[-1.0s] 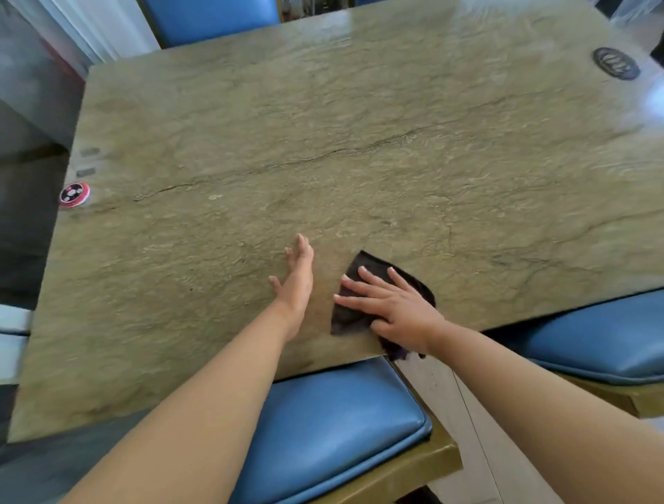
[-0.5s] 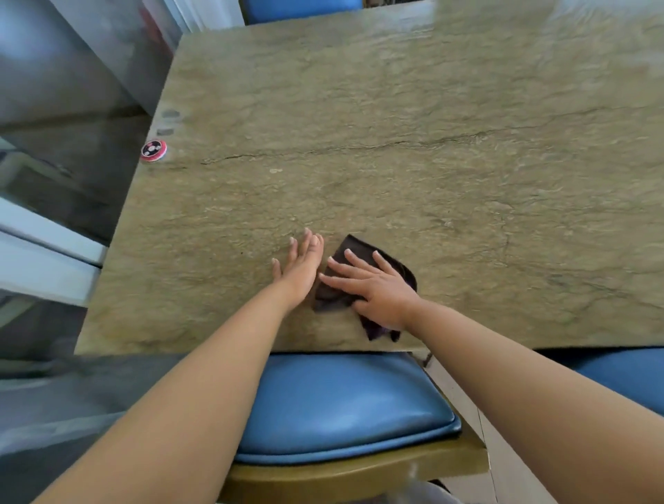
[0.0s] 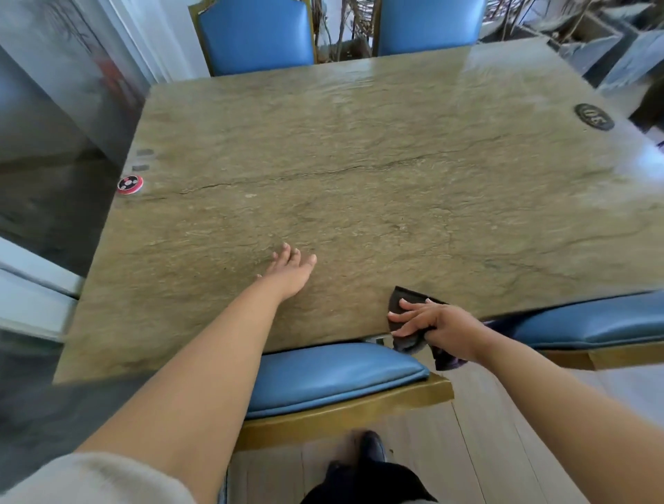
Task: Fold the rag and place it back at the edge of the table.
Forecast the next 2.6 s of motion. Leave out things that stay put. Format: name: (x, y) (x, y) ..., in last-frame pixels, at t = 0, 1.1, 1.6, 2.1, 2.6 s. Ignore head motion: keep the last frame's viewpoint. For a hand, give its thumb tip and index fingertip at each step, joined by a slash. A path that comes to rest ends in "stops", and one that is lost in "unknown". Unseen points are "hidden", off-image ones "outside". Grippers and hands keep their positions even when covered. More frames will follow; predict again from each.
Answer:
dark brown rag: (420, 324) (589, 329) outside outside outside
left hand: (316, 257)/(296, 251) (628, 300)/(563, 287) outside outside outside
right hand: (431, 336)/(394, 336) (629, 291)/(596, 286) outside outside outside

